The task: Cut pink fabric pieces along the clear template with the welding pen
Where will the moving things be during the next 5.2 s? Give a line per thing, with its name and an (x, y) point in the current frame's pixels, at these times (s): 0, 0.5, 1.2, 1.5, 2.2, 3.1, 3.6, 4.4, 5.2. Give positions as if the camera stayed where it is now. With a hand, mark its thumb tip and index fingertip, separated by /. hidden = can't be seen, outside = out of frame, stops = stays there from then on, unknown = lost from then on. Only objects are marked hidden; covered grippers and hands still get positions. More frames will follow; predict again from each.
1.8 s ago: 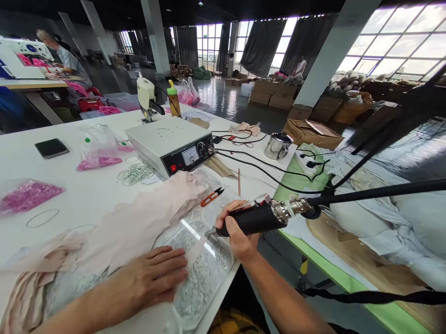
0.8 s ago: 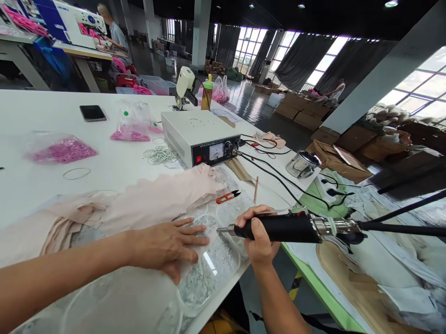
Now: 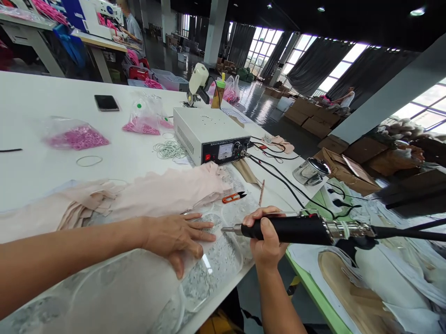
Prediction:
black ultrasonic welding pen: (291, 230) (290, 228) (290, 243) (287, 242) (284, 251) (274, 262) (276, 270) (268, 276) (299, 268)
right hand: (263, 216)/(264, 216) (263, 216)/(263, 213) (262, 233)/(262, 231) (260, 232)/(260, 230) (253, 240)/(252, 239) (248, 251)/(246, 249) (246, 260)/(244, 258) (238, 267)/(236, 265) (273, 258)/(262, 247)

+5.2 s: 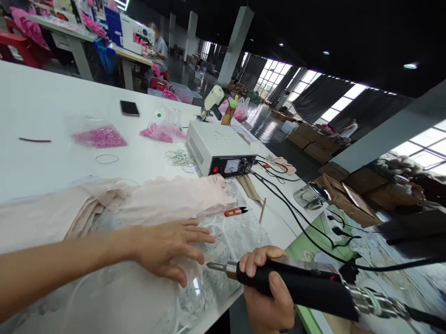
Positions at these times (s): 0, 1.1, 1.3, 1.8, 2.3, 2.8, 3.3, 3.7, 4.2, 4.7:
black ultrasonic welding pen: (301, 287) (311, 272) (306, 266) (292, 255) (299, 256) (287, 246) (286, 245) (287, 246) (286, 247) (291, 249)
single pale pink fabric piece: (122, 297) (130, 266) (152, 273) (159, 267) (170, 271) (174, 263) (174, 265) (169, 264) (168, 264) (166, 260)
left hand: (184, 285)/(199, 272) (187, 296)/(201, 283) (186, 300)/(206, 276) (190, 284)/(205, 268) (213, 234)/(211, 240) (215, 233)/(211, 236) (199, 264)/(212, 259) (195, 252)/(216, 248) (205, 249)/(217, 248) (199, 250)/(214, 251)
right hand: (276, 274)/(266, 263) (294, 258)/(287, 250) (295, 258)/(289, 249) (284, 250)/(279, 241) (287, 249)/(283, 240) (278, 239)/(275, 231) (275, 239)/(271, 230) (276, 240)/(270, 230) (276, 241)/(270, 232) (280, 245)/(273, 235)

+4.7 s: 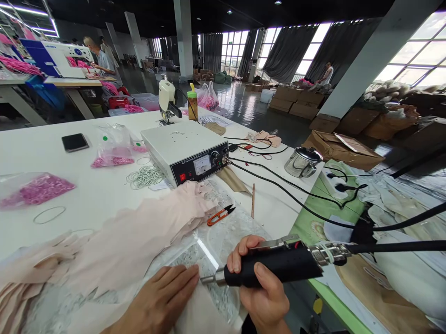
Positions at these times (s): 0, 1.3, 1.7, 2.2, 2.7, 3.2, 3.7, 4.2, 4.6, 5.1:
black ultrasonic welding pen: (275, 265) (273, 270) (272, 270) (273, 272) (267, 266) (271, 258) (269, 258) (282, 269) (277, 271) (291, 279)
single pale pink fabric piece: (150, 311) (143, 315) (144, 311) (145, 310) (151, 307) (158, 304) (159, 308) (156, 312) stops
left hand: (179, 291)/(201, 280) (178, 290)/(203, 278) (180, 290)/(203, 279) (177, 291)/(202, 278) (173, 290)/(202, 278) (177, 286)/(202, 279) (175, 289)/(203, 285) (175, 290)/(206, 286) (176, 291)/(206, 285) (177, 293)/(207, 288)
right hand: (260, 264)/(251, 249) (255, 266)/(247, 256) (250, 264)/(243, 255) (248, 263)/(242, 257) (244, 259)/(239, 253) (246, 254)/(242, 246) (246, 253)/(243, 245) (258, 266)/(251, 255) (250, 267)/(246, 258) (264, 279)/(257, 268)

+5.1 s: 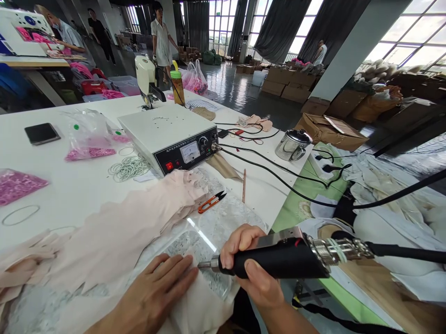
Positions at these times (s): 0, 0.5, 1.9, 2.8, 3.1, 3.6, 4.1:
black ultrasonic welding pen: (276, 259) (291, 261) (292, 268) (283, 267) (329, 294) (333, 309) (344, 302)
single pale pink fabric piece: (146, 302) (140, 304) (132, 315) (137, 308) (130, 303) (128, 314) (134, 306)
left hand: (168, 281)/(199, 273) (169, 277)/(197, 270) (193, 301)/(200, 280) (190, 301)/(202, 279) (181, 296)/(195, 272) (182, 300)/(193, 271) (186, 302)/(198, 275)
right hand: (249, 262)/(244, 251) (264, 260)/(256, 251) (266, 265)/(257, 256) (256, 267)/(249, 260) (304, 293)/(288, 277) (301, 316)/(284, 291) (309, 299)/(291, 279)

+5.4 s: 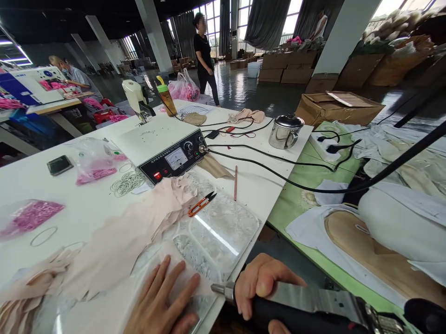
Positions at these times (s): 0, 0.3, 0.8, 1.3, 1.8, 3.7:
black ultrasonic welding pen: (314, 313) (298, 308) (257, 289) (233, 275) (239, 271) (307, 316)
single pale pink fabric piece: (136, 302) (128, 314) outside (125, 317) stops
left hand: (188, 310)/(196, 279) (194, 311)/(196, 276) (205, 319)/(201, 280) (205, 318)/(202, 280) (203, 317)/(203, 280) (206, 323)/(214, 287)
right hand: (268, 311)/(260, 295) outside/(263, 304) (253, 293)/(243, 277) (212, 276)/(211, 263) (210, 273)/(212, 263) (278, 311)/(268, 300)

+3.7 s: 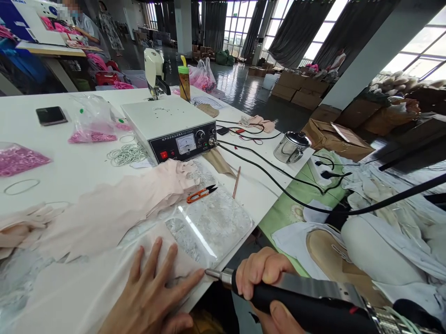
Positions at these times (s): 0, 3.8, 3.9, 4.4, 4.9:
black ultrasonic welding pen: (307, 304) (312, 296) (309, 291) (273, 277) (265, 273)
left hand: (183, 306)/(201, 273) (183, 295)/(204, 270) (187, 301)/(205, 271) (191, 313)/(205, 269) (192, 321)/(206, 269)
right hand: (280, 297)/(269, 288) (281, 278)/(273, 279) (282, 283)/(273, 280) (252, 278)/(246, 268) (243, 277)/(238, 271)

